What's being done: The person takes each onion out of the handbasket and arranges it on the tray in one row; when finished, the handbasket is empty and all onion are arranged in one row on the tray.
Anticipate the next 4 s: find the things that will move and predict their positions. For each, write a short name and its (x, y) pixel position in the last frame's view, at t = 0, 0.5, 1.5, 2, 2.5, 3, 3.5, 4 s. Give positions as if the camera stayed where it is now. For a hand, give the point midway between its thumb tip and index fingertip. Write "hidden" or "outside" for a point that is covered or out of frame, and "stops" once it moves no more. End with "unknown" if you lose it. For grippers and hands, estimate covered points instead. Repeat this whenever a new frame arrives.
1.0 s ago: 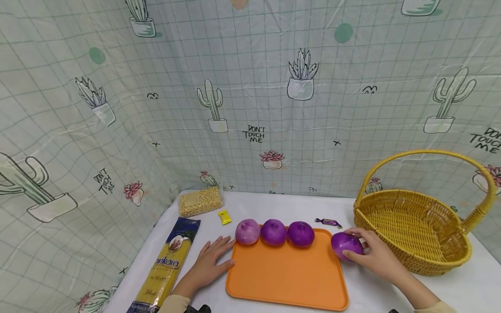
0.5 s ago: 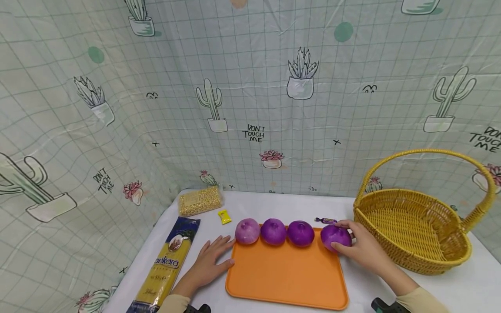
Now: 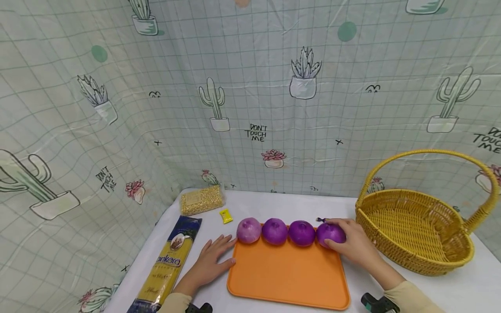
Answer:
right hand: (325, 229) (324, 229) (327, 230) (326, 230) (327, 230) (332, 231) (345, 237) (356, 251)

